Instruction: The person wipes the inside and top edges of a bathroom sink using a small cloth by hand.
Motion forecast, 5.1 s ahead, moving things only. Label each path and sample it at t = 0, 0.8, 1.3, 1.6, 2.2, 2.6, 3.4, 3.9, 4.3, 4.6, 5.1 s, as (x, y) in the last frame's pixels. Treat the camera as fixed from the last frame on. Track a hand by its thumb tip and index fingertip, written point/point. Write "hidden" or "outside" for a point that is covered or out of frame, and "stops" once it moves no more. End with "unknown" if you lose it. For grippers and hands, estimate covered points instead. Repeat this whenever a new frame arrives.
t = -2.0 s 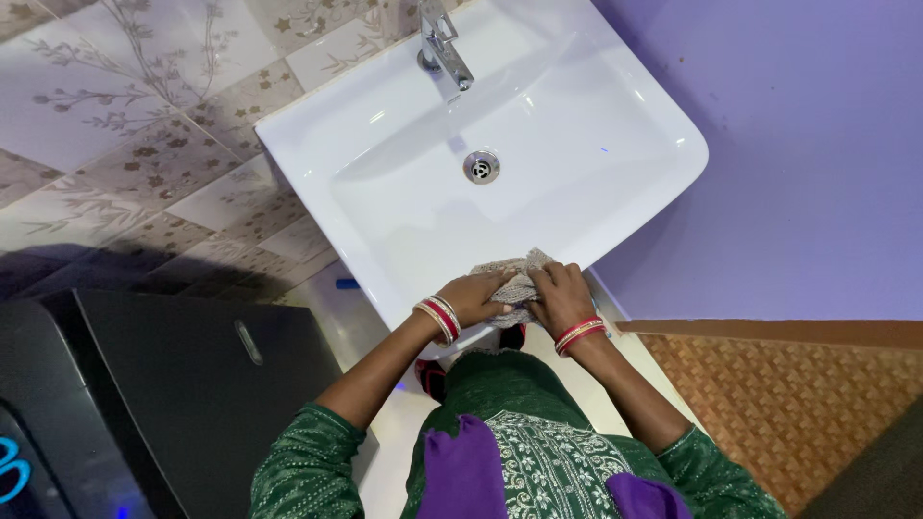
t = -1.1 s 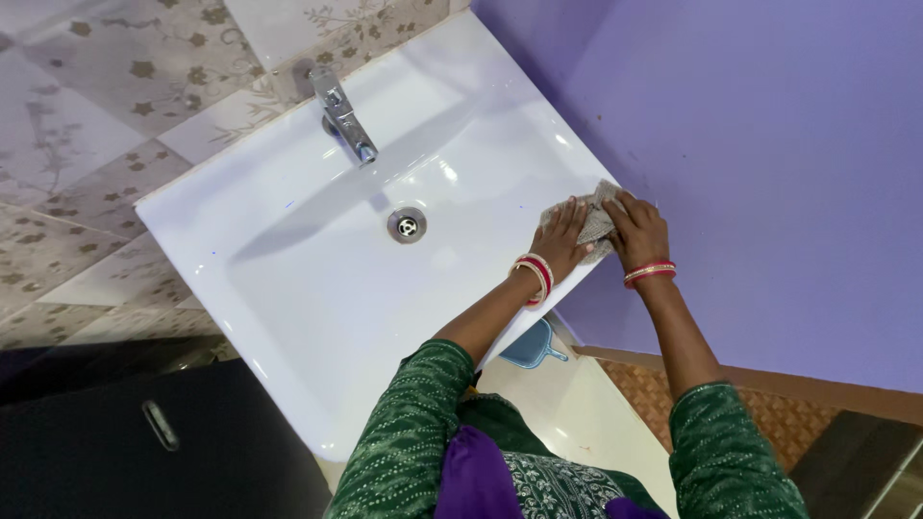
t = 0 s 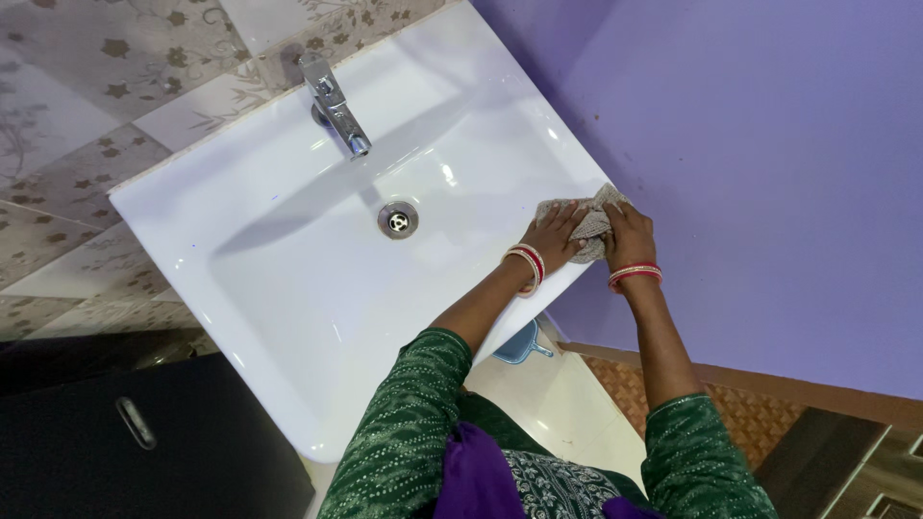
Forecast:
small beige cleaning cloth: (591, 223) (396, 380) (418, 357) (472, 300) (458, 270) (328, 358) (394, 423) (410, 429) (347, 429) (409, 392) (488, 308)
left hand: (583, 240)/(585, 204) (387, 409)/(392, 353) (410, 384)/(410, 334) (471, 314)/(467, 280) (457, 293)/(453, 255) (337, 379)/(324, 343) (381, 444)/(390, 413) (406, 443)/(402, 397) (335, 458)/(341, 421) (396, 420)/(405, 380) (473, 342)/(486, 290)
right hand: (606, 236)/(607, 204) (422, 393)/(407, 358) (441, 375)/(425, 337) (489, 299)/(481, 277) (479, 276)/(466, 247) (351, 369)/(337, 332) (433, 443)/(400, 413) (440, 433)/(402, 402) (377, 451)/(353, 426) (422, 430)/(425, 387) (499, 334)/(508, 297)

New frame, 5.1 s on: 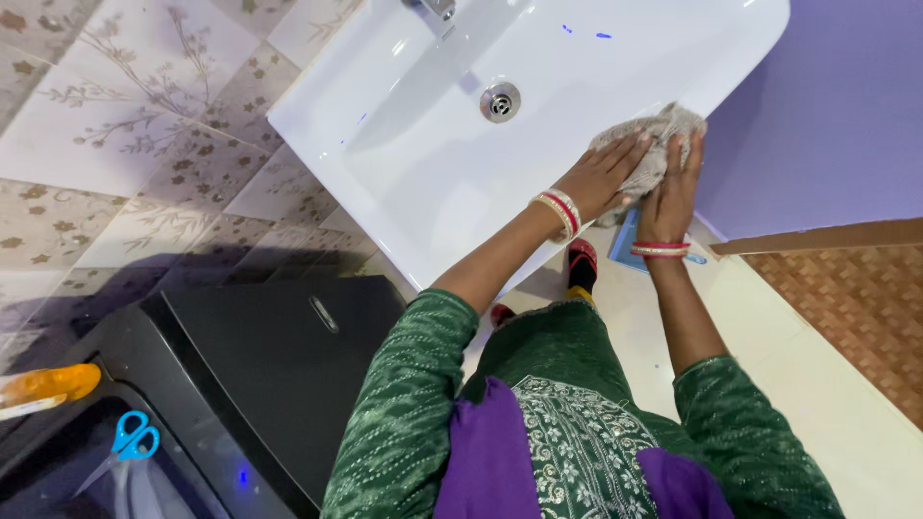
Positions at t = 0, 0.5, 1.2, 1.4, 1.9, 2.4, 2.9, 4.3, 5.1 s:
small beige cleaning cloth: (650, 156) (598, 194) (613, 181) (648, 147) (658, 137) (506, 263) (630, 169) (494, 290) (555, 265)
left hand: (631, 201)/(647, 138) (572, 236)/(583, 175) (597, 228)/(622, 172) (636, 180)/(663, 135) (646, 185)/(654, 132) (496, 328)/(501, 262) (623, 212)/(629, 154) (479, 335)/(486, 285) (536, 325)/(539, 259)
right hand: (665, 181)/(677, 133) (591, 225)/(618, 184) (616, 220)/(637, 183) (640, 181)/(670, 155) (645, 173)/(686, 141) (499, 300)/(532, 264) (618, 207)/(657, 169) (513, 320)/(510, 285) (584, 295)/(585, 245)

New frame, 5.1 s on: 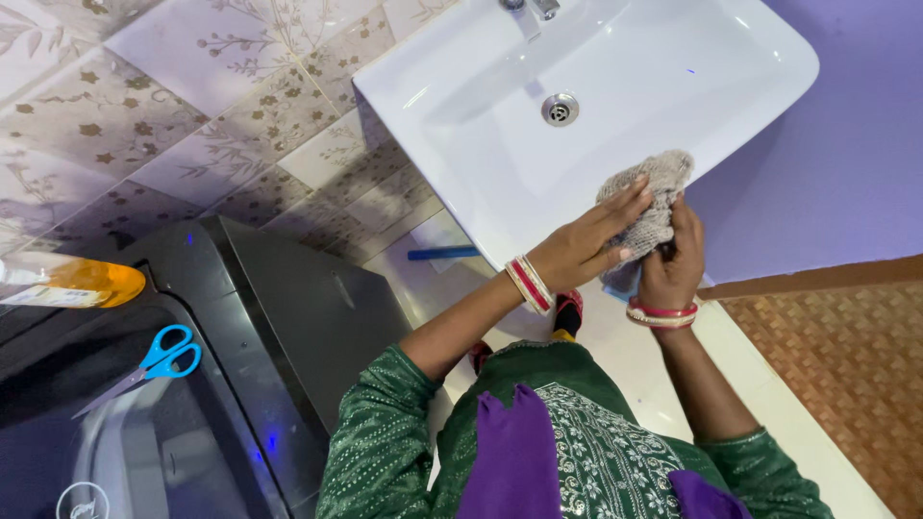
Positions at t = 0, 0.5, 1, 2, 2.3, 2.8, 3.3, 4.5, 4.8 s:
small beige cleaning cloth: (648, 205) (616, 206) (595, 211) (491, 174) (561, 245) (499, 193) (610, 232) (493, 175) (538, 239)
left hand: (628, 253)/(645, 187) (605, 227)/(601, 188) (604, 222)/(582, 194) (527, 179)/(490, 161) (588, 265)/(544, 236) (529, 197)/(486, 168) (636, 251)/(591, 216) (513, 186)/(480, 146) (555, 271)/(517, 225)
right hand: (660, 246)/(675, 192) (637, 234)/(627, 191) (601, 227)/(593, 196) (500, 212)/(491, 166) (574, 254)/(546, 230) (515, 209)/(490, 177) (629, 234)/(594, 213) (508, 184)/(481, 152) (548, 250)/(516, 224)

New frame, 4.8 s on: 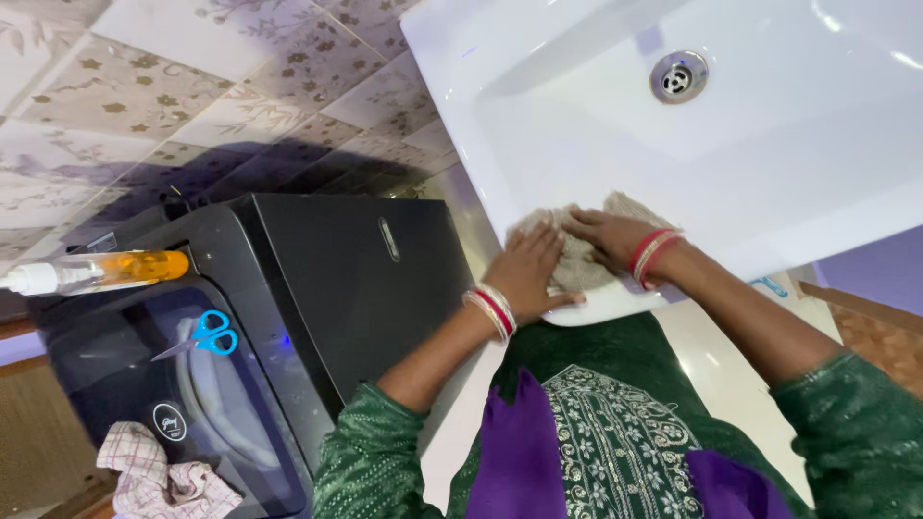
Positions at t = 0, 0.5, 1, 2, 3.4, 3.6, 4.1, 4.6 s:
small beige cleaning cloth: (580, 248) (548, 202) (544, 204) (609, 217) (840, 94) (751, 139) (615, 212) (829, 133)
left hand: (583, 300)/(557, 232) (557, 247)/(526, 187) (547, 245)/(520, 177) (605, 269)/(574, 202) (812, 161)/(796, 83) (726, 196)/(709, 134) (625, 242)/(587, 190) (815, 184)/(790, 122)
right hand: (591, 256)/(562, 219) (560, 212)/(530, 171) (548, 222)/(519, 183) (597, 247)/(584, 204) (811, 141)/(810, 78) (722, 191)/(723, 132) (626, 249)/(600, 197) (824, 171)/(801, 122)

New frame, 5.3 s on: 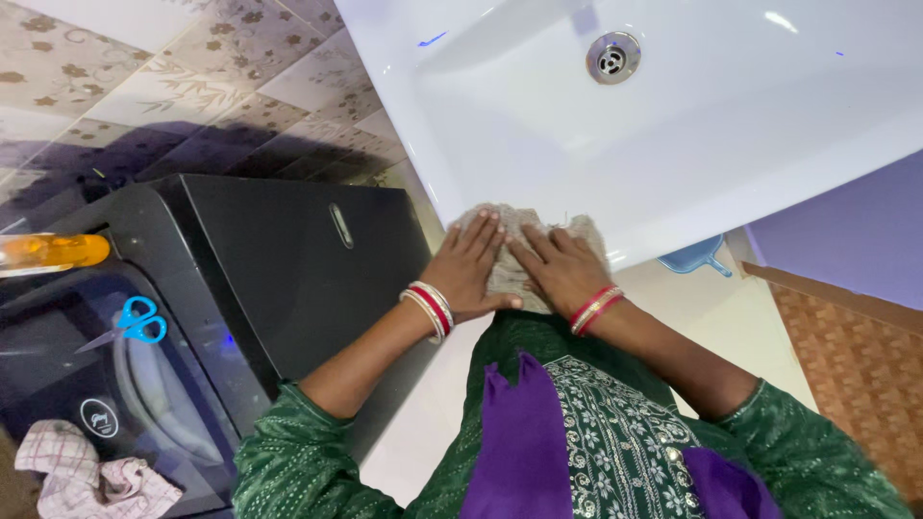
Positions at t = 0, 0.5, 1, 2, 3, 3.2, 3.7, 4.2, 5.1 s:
small beige cleaning cloth: (525, 257) (721, 148) (571, 223) (496, 163) (497, 160) (517, 223) (489, 192) (469, 136) (521, 219)
left hand: (520, 304)/(498, 228) (705, 170)/(686, 120) (557, 246)/(545, 201) (493, 169)/(481, 129) (507, 190)/(472, 141) (506, 280)/(480, 218) (482, 232)/(458, 174) (474, 160)/(443, 101) (504, 290)/(485, 226)
right hand: (529, 282)/(511, 236) (713, 164)/(708, 125) (579, 239)/(564, 200) (495, 193)/(487, 145) (509, 190)/(485, 148) (532, 242)/(494, 223) (509, 220)/(477, 181) (474, 171)/(456, 113) (533, 251)/(503, 221)

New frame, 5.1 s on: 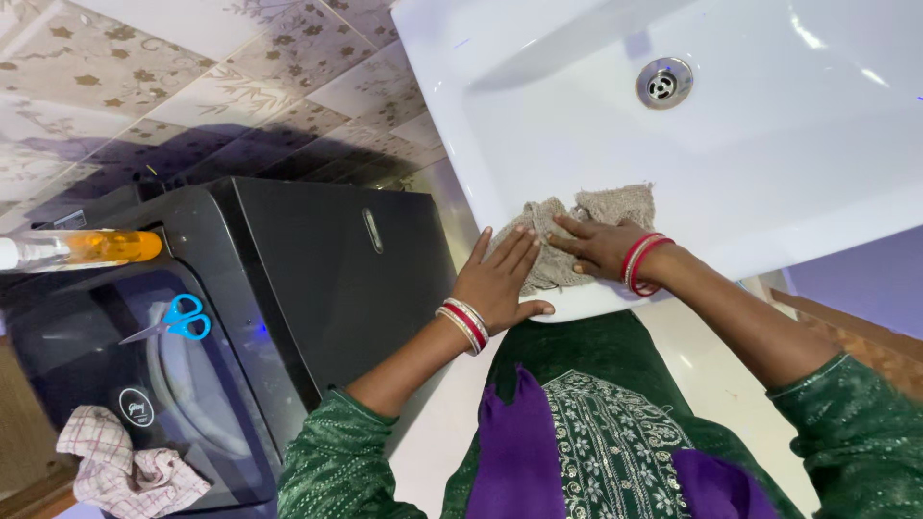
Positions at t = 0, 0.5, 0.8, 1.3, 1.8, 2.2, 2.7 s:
small beige cleaning cloth: (570, 234) (555, 184) (558, 204) (537, 199) (642, 212) (627, 185) (535, 233)
left hand: (551, 306)/(533, 239) (539, 226)/(517, 169) (544, 249)/(527, 187) (524, 262)/(502, 194) (618, 278)/(603, 219) (608, 227)/(585, 180) (527, 299)/(509, 229)
right hand: (581, 266)/(550, 234) (556, 212)/(530, 175) (564, 225)/(539, 188) (546, 221)/(515, 187) (653, 225)/(631, 212) (622, 214)/(606, 177) (551, 263)/(526, 222)

